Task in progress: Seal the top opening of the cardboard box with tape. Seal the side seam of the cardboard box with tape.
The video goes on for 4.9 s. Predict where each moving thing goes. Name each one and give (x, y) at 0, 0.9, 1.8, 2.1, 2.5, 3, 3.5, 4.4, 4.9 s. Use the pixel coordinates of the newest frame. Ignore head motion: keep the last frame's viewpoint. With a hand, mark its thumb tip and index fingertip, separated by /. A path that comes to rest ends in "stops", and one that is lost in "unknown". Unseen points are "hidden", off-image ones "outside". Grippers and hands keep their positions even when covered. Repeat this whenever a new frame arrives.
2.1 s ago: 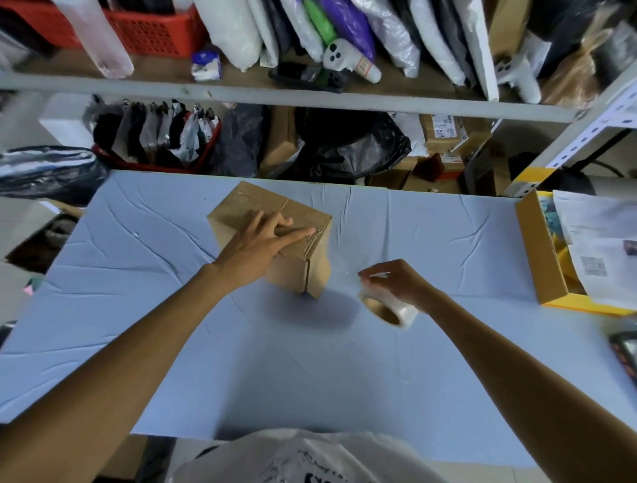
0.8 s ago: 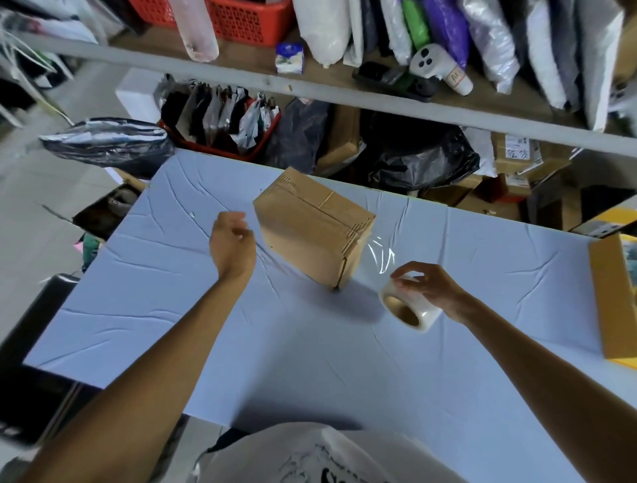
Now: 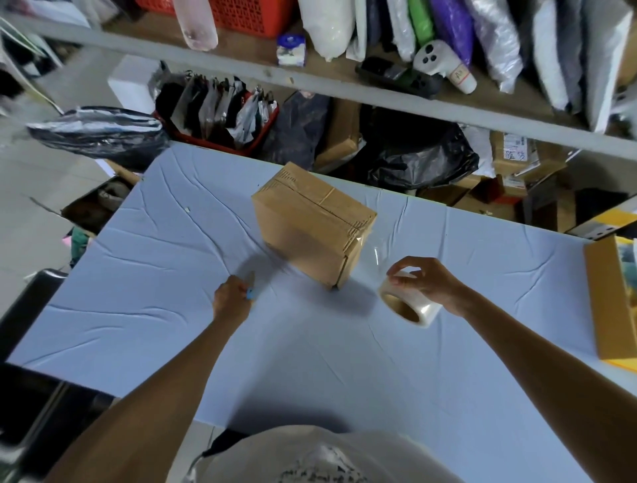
roll of clear tape: (409, 302) (429, 303) (448, 296) (449, 296) (446, 297) (466, 305) (446, 321) (415, 303) (415, 307)
small blue-handled knife: (249, 290) (345, 255) (363, 235) (371, 239) (370, 246) (364, 249) (368, 250) (367, 283) (327, 315)
left hand: (246, 299)/(245, 291) (356, 248)/(347, 259) (373, 233)/(366, 236) (374, 237)/(367, 241) (368, 247)/(369, 249) (363, 251)/(358, 254) (367, 251)/(366, 254) (377, 284)/(369, 284) (333, 323)/(321, 320)
right hand: (389, 281)/(389, 276) (396, 276)/(395, 272) (406, 269)/(404, 268) (405, 267)/(405, 268) (404, 268)/(401, 269) (422, 275)/(420, 277) (414, 286)/(421, 294) (408, 330)/(399, 293) (399, 313)/(393, 278)

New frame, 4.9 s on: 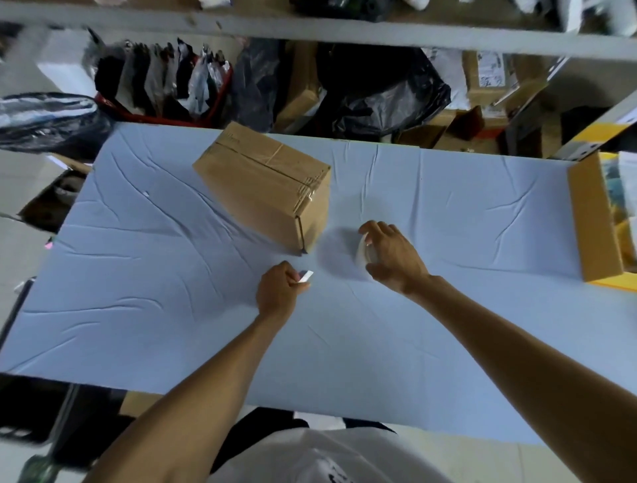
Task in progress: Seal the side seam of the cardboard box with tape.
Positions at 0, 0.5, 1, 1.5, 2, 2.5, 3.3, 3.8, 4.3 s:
brown cardboard box: (264, 186) (260, 185) (265, 186) (266, 186) (268, 187) (267, 188) (260, 198) (252, 222) (253, 222)
roll of clear tape: (378, 256) (376, 249) (376, 249) (376, 249) (376, 249) (376, 249) (376, 249) (376, 243) (397, 153)
small blue-handled knife: (301, 279) (287, 288) stops
left hand: (309, 286)/(295, 285) (311, 185)/(312, 175) (315, 186)/(316, 158) (326, 197)/(315, 161) (327, 202)/(316, 164) (326, 206)/(311, 163) (285, 238)/(299, 161) (300, 246)/(282, 176) (331, 177)/(320, 120)
right hand: (371, 265)/(362, 231) (309, 189)/(314, 203) (326, 199)/(323, 199) (317, 211)/(327, 217) (331, 183)/(329, 176) (316, 195)/(319, 177) (340, 211)/(335, 195) (381, 291)/(386, 266) (391, 210)/(389, 197)

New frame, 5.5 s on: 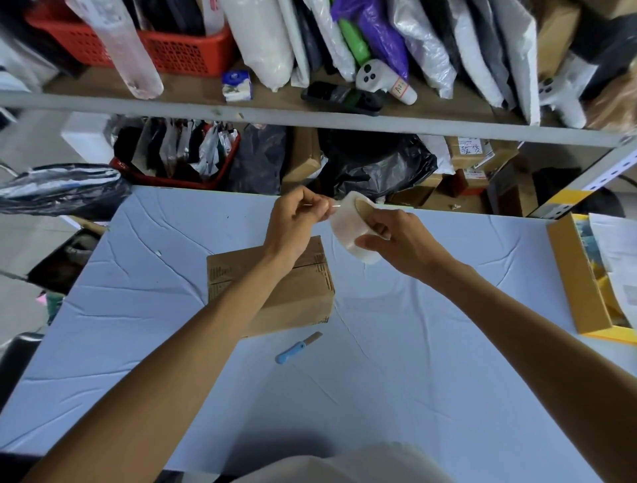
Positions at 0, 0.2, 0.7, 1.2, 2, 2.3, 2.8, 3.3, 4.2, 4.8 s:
roll of clear tape: (356, 228) (360, 247) (363, 257) (365, 312) (340, 363) (334, 345) (349, 373) (333, 360) (339, 340) (348, 340)
left hand: (323, 202)/(326, 207) (336, 215)/(328, 218) (336, 214)/(322, 194) (331, 208)/(318, 188) (325, 239)/(326, 216) (321, 228)/(324, 208) (326, 224)/(326, 198) (319, 228)/(320, 203) (323, 234)/(322, 225) (325, 247)/(332, 245)
right hand: (359, 237)/(362, 234) (353, 241)/(369, 249) (350, 239)/(357, 250) (359, 258)/(363, 277) (333, 293)/(352, 320) (340, 280)/(353, 310) (345, 299)/(365, 321) (337, 296)/(354, 324) (337, 292)/(356, 317) (336, 296)/(357, 323)

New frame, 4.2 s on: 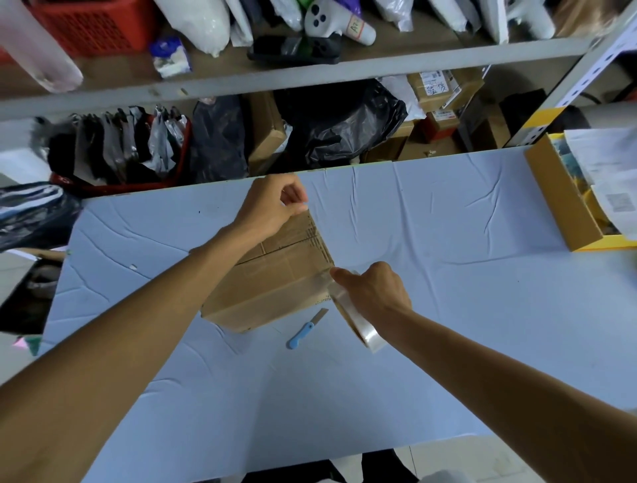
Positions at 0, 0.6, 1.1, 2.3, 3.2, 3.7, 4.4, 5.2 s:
brown cardboard box: (265, 271) (265, 275) (265, 282) (266, 279) (269, 258) (266, 259) (265, 258) (260, 250)
roll of clear tape: (358, 316) (359, 318) (362, 321) (357, 287) (373, 284) (388, 309) (398, 316) (400, 323)
small blue-handled knife: (307, 329) (307, 329) (307, 329) (307, 329) (307, 329) (307, 329) (307, 329) (316, 316)
left hand: (308, 206)/(304, 197) (313, 219)/(320, 216) (316, 231)/(321, 231) (323, 259)/(336, 235) (332, 226)/(335, 226) (332, 224)/(339, 232) (329, 224)/(335, 230) (329, 314)/(324, 310)
right hand: (336, 264)/(362, 284) (337, 268)/(364, 291) (337, 269)/(366, 292) (333, 243)/(364, 264) (343, 260)/(366, 258) (359, 275)/(373, 275) (369, 286)/(372, 288) (362, 289)/(368, 293)

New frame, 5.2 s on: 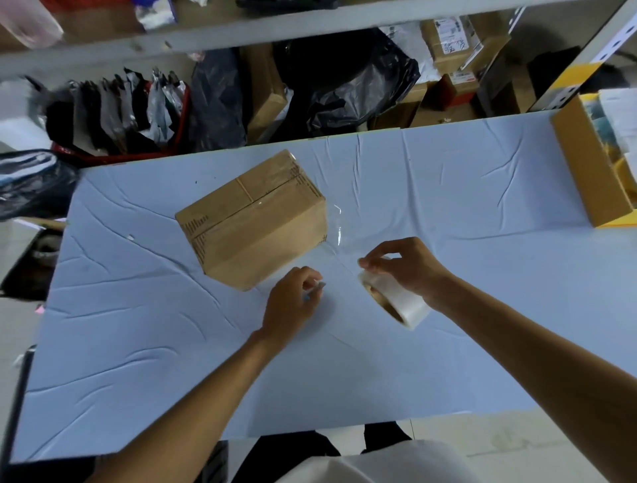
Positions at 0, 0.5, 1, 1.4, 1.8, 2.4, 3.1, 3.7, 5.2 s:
roll of clear tape: (396, 297) (392, 299) (404, 302) (416, 302) (410, 297) (421, 277) (428, 277) (426, 285) (407, 237)
small blue-handled knife: (313, 289) (327, 289) (320, 219) (324, 216) (324, 221) (332, 216) (331, 214) (334, 225) (321, 224)
left hand: (325, 287)/(320, 283) (326, 287)/(317, 294) (329, 215)/(320, 220) (333, 216)/(326, 217) (325, 228)/(326, 229) (330, 218)/(332, 214) (340, 215)/(334, 215) (334, 230)/(329, 233) (336, 223)/(325, 223)
right hand: (357, 260)/(365, 266) (359, 258)/(368, 264) (357, 258)/(363, 263) (362, 254)/(366, 261) (363, 250)/(362, 261) (379, 232)/(376, 240) (385, 231)/(381, 241) (380, 243)/(377, 250) (384, 259)/(399, 225)

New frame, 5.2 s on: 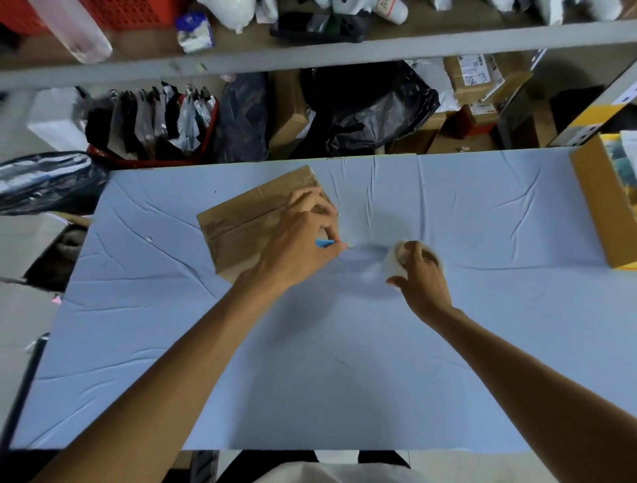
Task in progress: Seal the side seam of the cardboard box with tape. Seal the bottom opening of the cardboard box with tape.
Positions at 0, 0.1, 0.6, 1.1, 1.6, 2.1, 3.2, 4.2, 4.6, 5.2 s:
brown cardboard box: (265, 224) (266, 227) (266, 227) (266, 227) (271, 229) (271, 227) (268, 230) (255, 237) (275, 231) (260, 239)
roll of clear tape: (412, 264) (410, 269) (407, 273) (400, 280) stops
small blue-handled knife: (329, 243) (330, 253) (319, 278) (311, 298) stops
left hand: (343, 244)/(333, 243) (349, 253)/(335, 253) (337, 300)/(315, 299) (333, 224)/(326, 229) (343, 225)/(329, 193) (338, 227)/(326, 194) (334, 216)/(319, 197) (272, 172)/(226, 168) (271, 271)/(291, 187) (285, 250)/(275, 184)
right hand: (390, 282)/(407, 250) (389, 294)/(403, 254) (387, 303)/(402, 262) (350, 212)/(347, 222) (342, 229)/(352, 220) (343, 231)/(344, 225) (335, 215)/(324, 229) (240, 255)/(274, 236) (301, 235)/(287, 206) (311, 226)/(328, 214)

